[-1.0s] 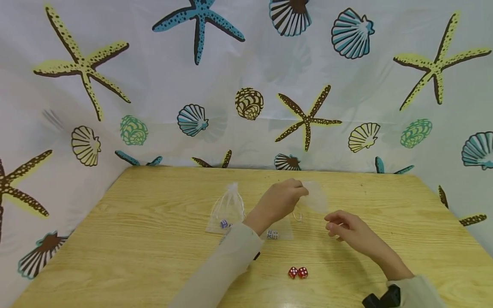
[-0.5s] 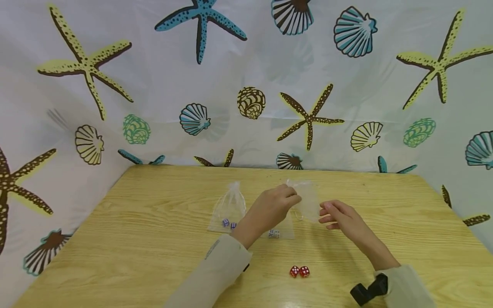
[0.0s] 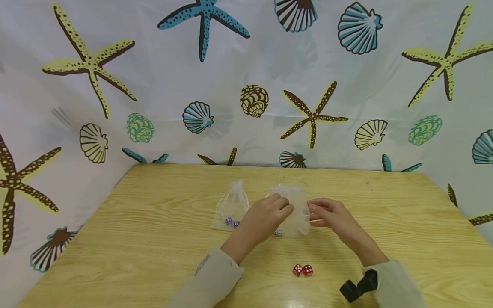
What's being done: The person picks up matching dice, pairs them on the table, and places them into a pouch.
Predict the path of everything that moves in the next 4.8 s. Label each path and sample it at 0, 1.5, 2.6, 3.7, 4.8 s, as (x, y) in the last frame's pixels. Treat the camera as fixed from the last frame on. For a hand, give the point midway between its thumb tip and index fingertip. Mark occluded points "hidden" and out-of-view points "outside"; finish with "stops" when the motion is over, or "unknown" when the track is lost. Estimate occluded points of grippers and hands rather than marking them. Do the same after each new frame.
sheer white drawstring pouch: (294, 211) (294, 214) (286, 218) (291, 216) (296, 212)
left hand: (271, 204) (253, 194) (259, 199) (268, 205) (267, 205)

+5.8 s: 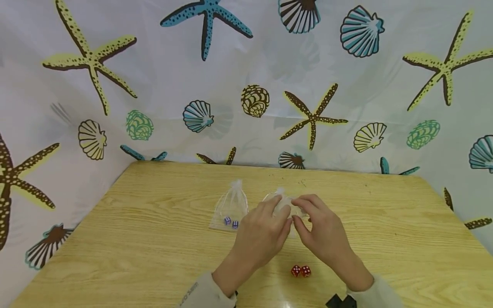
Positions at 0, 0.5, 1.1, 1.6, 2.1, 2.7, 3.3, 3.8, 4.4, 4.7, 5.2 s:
red die with white pips: (306, 271) (306, 271) (306, 271) (306, 271) (306, 271) (306, 271) (306, 271) (306, 271) (308, 268) (307, 268) (309, 259)
left hand: (271, 210) (263, 205) (265, 209) (262, 207) (262, 205) (262, 205) (262, 203) (262, 203) (258, 201) (254, 200) (257, 202)
right hand: (275, 204) (278, 204) (279, 208) (279, 210) (276, 213) (285, 230) (285, 250) (287, 257) (287, 260) (287, 260) (288, 250)

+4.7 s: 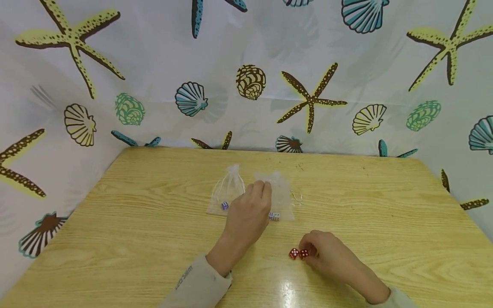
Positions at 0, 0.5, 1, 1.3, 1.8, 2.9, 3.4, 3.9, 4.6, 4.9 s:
sheer white drawstring pouch: (277, 192) (280, 191) (280, 194) (280, 195) (279, 196) (281, 201) (283, 201) (284, 201) stops
red die with white pips: (303, 253) (305, 244) (297, 225) (292, 206) (291, 201) (277, 192) stops
left hand: (250, 186) (253, 189) (252, 190) (256, 191) (259, 194) stops
right hand: (284, 246) (285, 236) (277, 218) (273, 203) (272, 196) (274, 196) (275, 201) (281, 214) (276, 241) (277, 243)

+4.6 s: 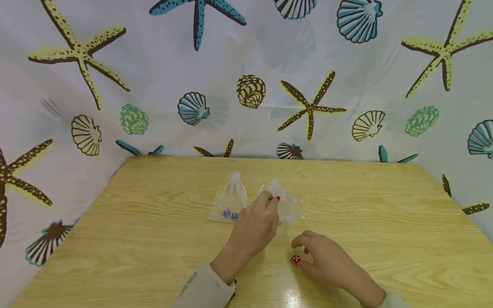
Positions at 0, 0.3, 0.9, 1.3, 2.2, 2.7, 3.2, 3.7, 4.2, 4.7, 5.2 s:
red die with white pips: (278, 198) (278, 199) (278, 200) (278, 200) (277, 198) (279, 202) (280, 207) (282, 211) stops
red die with white pips: (296, 259) (296, 259) (296, 260) (299, 247) (292, 210) (291, 208) (285, 208) (293, 213) stops
left hand: (260, 200) (261, 200) (261, 202) (261, 201) (263, 200) (263, 200) (265, 199) (262, 195) (253, 188) (246, 187) (239, 185)
right hand: (277, 246) (279, 249) (279, 250) (280, 239) (275, 206) (274, 203) (277, 202) (281, 199) (288, 195) (294, 192) (306, 190)

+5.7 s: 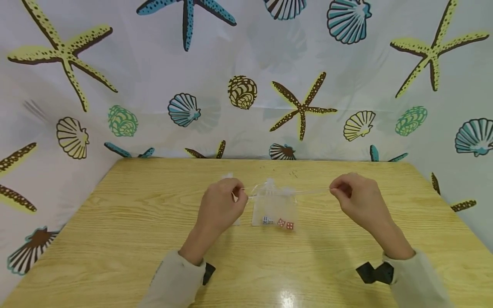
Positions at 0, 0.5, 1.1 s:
sheer white drawstring pouch: (283, 212) (313, 215) (318, 209)
red die with white pips: (281, 222) (309, 228) (314, 224)
red die with white pips: (290, 226) (318, 231) (323, 226)
left hand: (231, 188) (262, 194) (280, 197)
right hand: (310, 187) (334, 181) (332, 164)

